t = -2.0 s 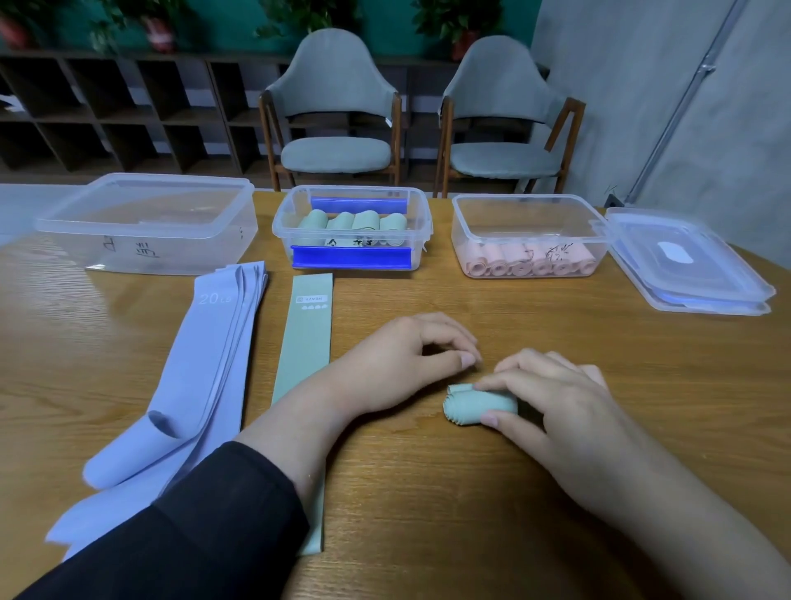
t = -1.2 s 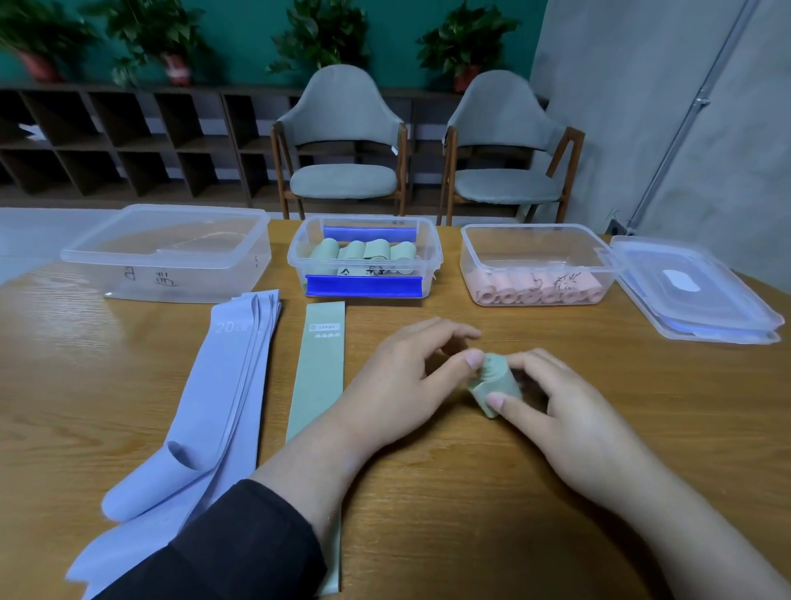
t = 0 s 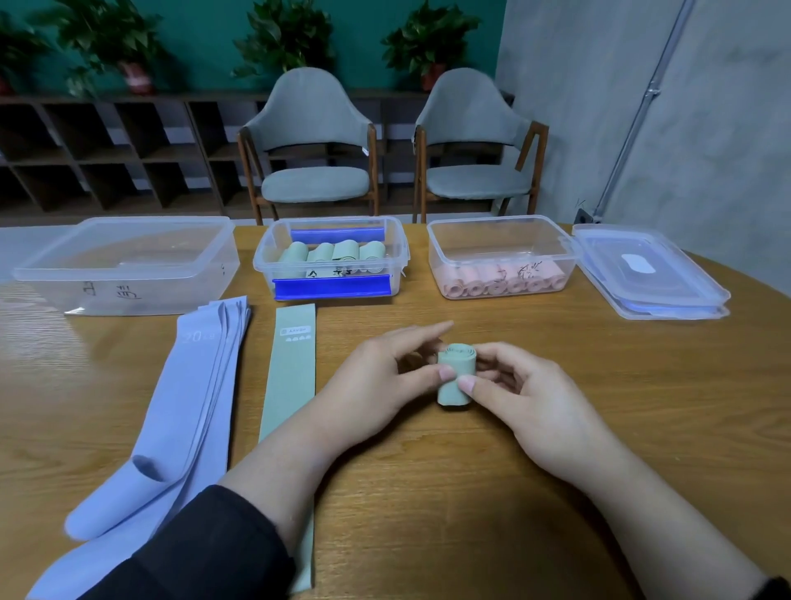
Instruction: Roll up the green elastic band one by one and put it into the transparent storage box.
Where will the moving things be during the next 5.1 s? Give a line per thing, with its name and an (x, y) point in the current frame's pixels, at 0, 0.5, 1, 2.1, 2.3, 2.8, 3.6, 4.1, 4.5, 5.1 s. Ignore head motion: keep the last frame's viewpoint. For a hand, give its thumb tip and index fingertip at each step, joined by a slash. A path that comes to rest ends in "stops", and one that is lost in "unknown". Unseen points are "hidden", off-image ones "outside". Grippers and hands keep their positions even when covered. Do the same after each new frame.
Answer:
green elastic band: (456, 374) (450, 304) (359, 218) hidden hidden hidden hidden hidden hidden hidden
green elastic band: (285, 401) (285, 401) (285, 401) (285, 401) (285, 401) (285, 401) (285, 401) (314, 421) (417, 418) (421, 438)
left hand: (447, 371)/(457, 330) (442, 290)/(442, 278) (285, 209)/(285, 229) (306, 260)/(312, 264) (306, 259)/(312, 263) (307, 259)/(312, 263) (278, 252)/(271, 270) (291, 433)/(308, 381) (360, 417)/(371, 352) outside/(442, 599)
right hand: (460, 383)/(453, 362) (451, 300)/(436, 291) (355, 214)/(368, 226) (363, 267)/(374, 261) (358, 269)/(374, 259) (360, 267)/(372, 257) (313, 364)/(317, 345) (306, 436)/(308, 384) (429, 417)/(430, 387) outside

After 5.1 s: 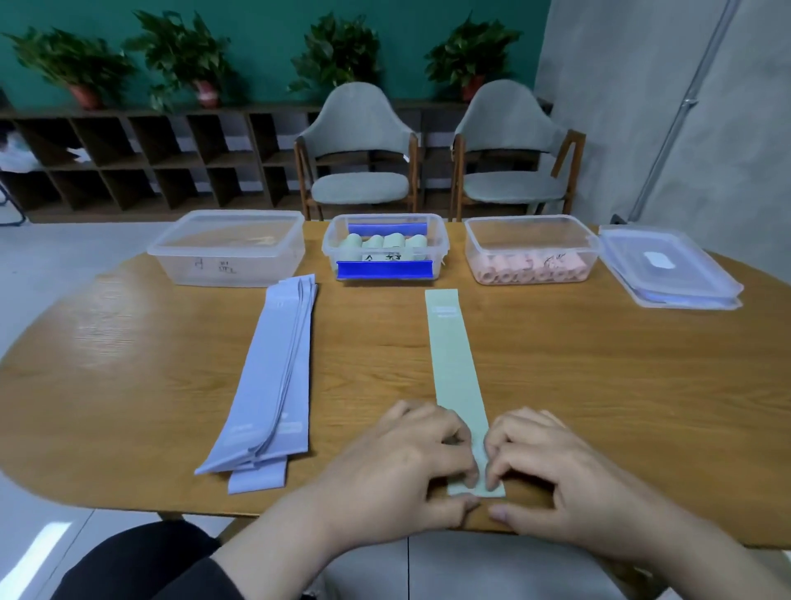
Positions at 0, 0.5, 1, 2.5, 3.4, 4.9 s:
left hand: (478, 498)/(470, 482) (461, 477)/(458, 476) (452, 482)/(452, 472) (457, 447)/(439, 455) (456, 453)/(453, 431) (453, 440)/(453, 431)
right hand: (483, 503)/(491, 487) (490, 478)/(491, 480) (483, 483)/(486, 484) (480, 460)/(473, 454) (479, 453)/(472, 437) (481, 450)/(474, 433)

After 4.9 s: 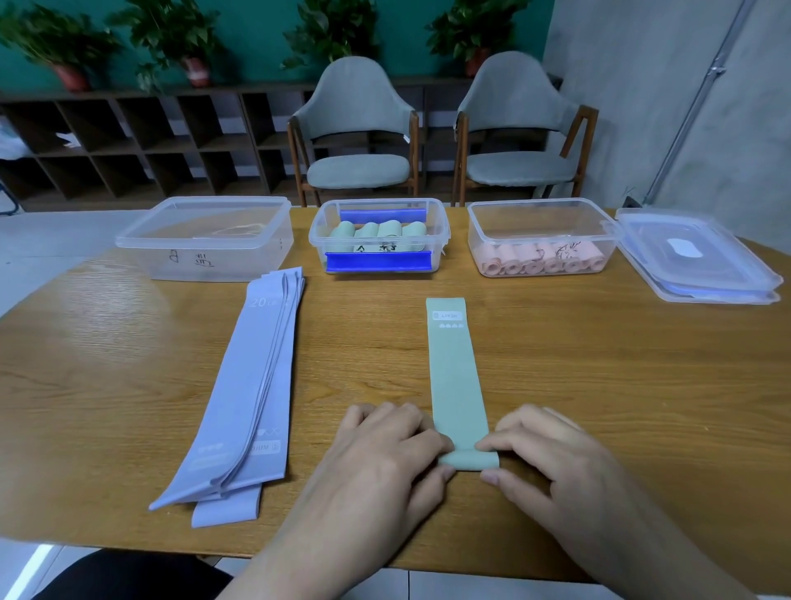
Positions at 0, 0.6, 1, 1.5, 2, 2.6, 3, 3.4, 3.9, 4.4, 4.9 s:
green elastic band: (457, 396) (461, 403) (461, 408) (462, 411) (461, 416) (465, 421) (464, 426) (465, 430) (468, 435) (468, 440) (470, 445)

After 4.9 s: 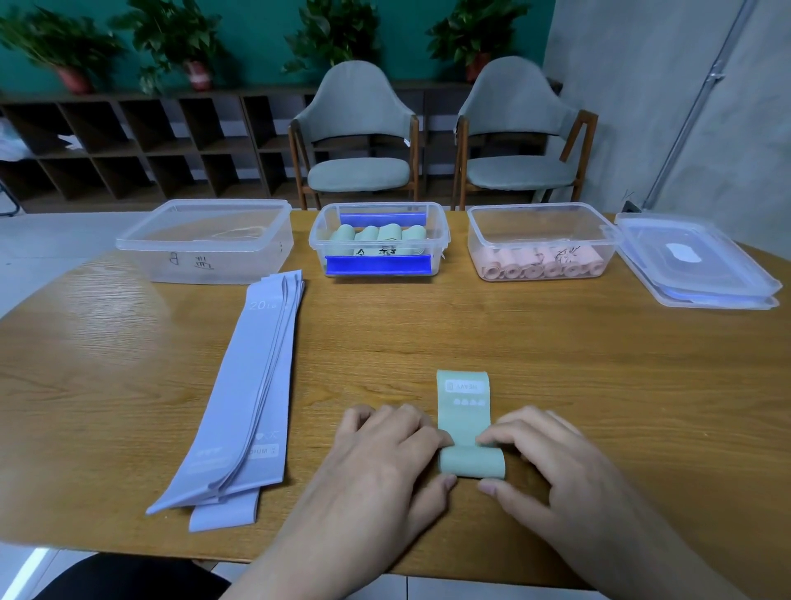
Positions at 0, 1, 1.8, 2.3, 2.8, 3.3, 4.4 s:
green elastic band: (468, 449) (469, 456) (470, 457) (470, 459) (469, 451) (468, 436) (505, 398)
left hand: (455, 476)/(452, 449) (459, 484)/(454, 446) (457, 483)/(451, 443) (459, 482)/(454, 445) (460, 477)/(458, 437) (459, 441)/(463, 422) (501, 412)/(507, 369)
right hand: (483, 486)/(474, 452) (484, 484)/(475, 454) (484, 483)/(475, 451) (485, 481)/(472, 451) (484, 468)/(475, 446) (481, 428)/(474, 430) (501, 416)/(502, 388)

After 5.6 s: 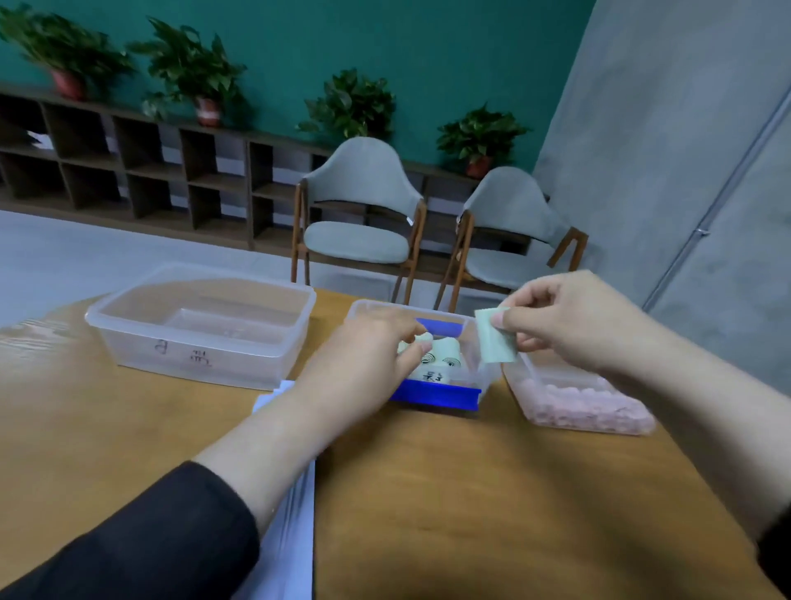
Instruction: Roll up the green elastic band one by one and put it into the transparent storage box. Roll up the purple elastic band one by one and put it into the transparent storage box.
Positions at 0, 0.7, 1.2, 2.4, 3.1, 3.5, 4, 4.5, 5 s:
green elastic band: (496, 335) (471, 363) hidden hidden hidden hidden hidden hidden hidden
purple elastic band: (287, 526) (287, 526) (287, 526) (287, 526) (287, 526) (245, 568) (309, 550) (638, 592) outside
left hand: (426, 340)/(424, 336) (412, 356)/(412, 364) (414, 354)/(417, 355) (405, 314)/(400, 336) (253, 418)/(270, 391) (279, 416)/(287, 395) (348, 308)/(378, 308) (581, 310)/(568, 281) (548, 595)/(526, 538)
right hand: (489, 320)/(496, 324) (454, 358)/(463, 349) (456, 364)/(466, 355) (422, 288)/(433, 320) (269, 470)/(270, 431) (267, 477)/(263, 452) (325, 520)/(322, 530) outside/(587, 596) outside

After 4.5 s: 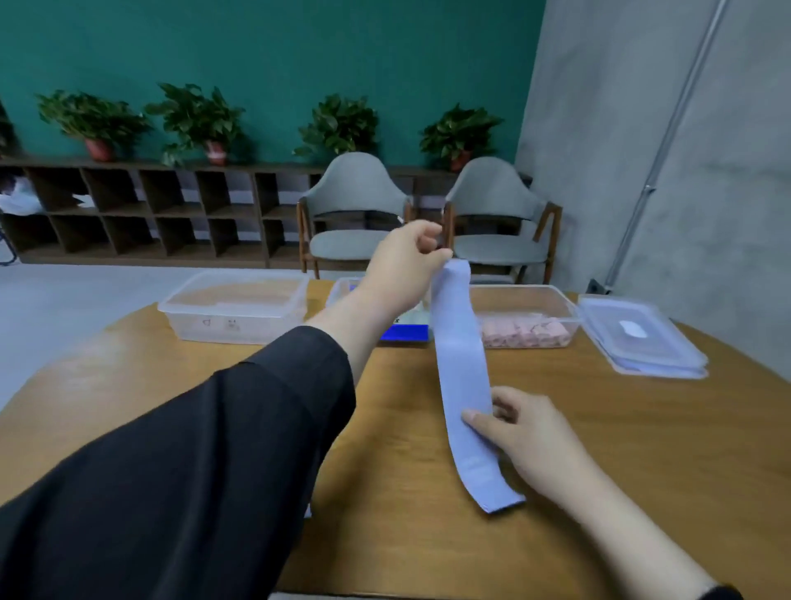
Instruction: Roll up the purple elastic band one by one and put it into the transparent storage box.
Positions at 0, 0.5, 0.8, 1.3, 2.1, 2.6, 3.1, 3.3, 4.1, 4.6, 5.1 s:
purple elastic band: (463, 381) (472, 432) (479, 439) (474, 439) (474, 436) (473, 436) (474, 437) (475, 437) (477, 438) (478, 442) (479, 446)
left hand: (445, 248)/(443, 234) (462, 433)/(456, 410) (474, 463)/(474, 452) (487, 528)/(489, 532) (490, 530)/(484, 518) (490, 511)/(478, 512) (489, 512)/(478, 508) (486, 502)/(475, 507) (480, 495)/(477, 494) (482, 505)/(479, 496) (483, 508)/(478, 490)
right hand: (465, 413)/(466, 412) (499, 466)/(488, 437) (516, 493)/(519, 494) (519, 539)/(525, 542) (516, 534)/(510, 534) (510, 513)/(506, 524) (508, 518)/(500, 518) (507, 511)/(506, 513) (507, 507)/(494, 495) stops

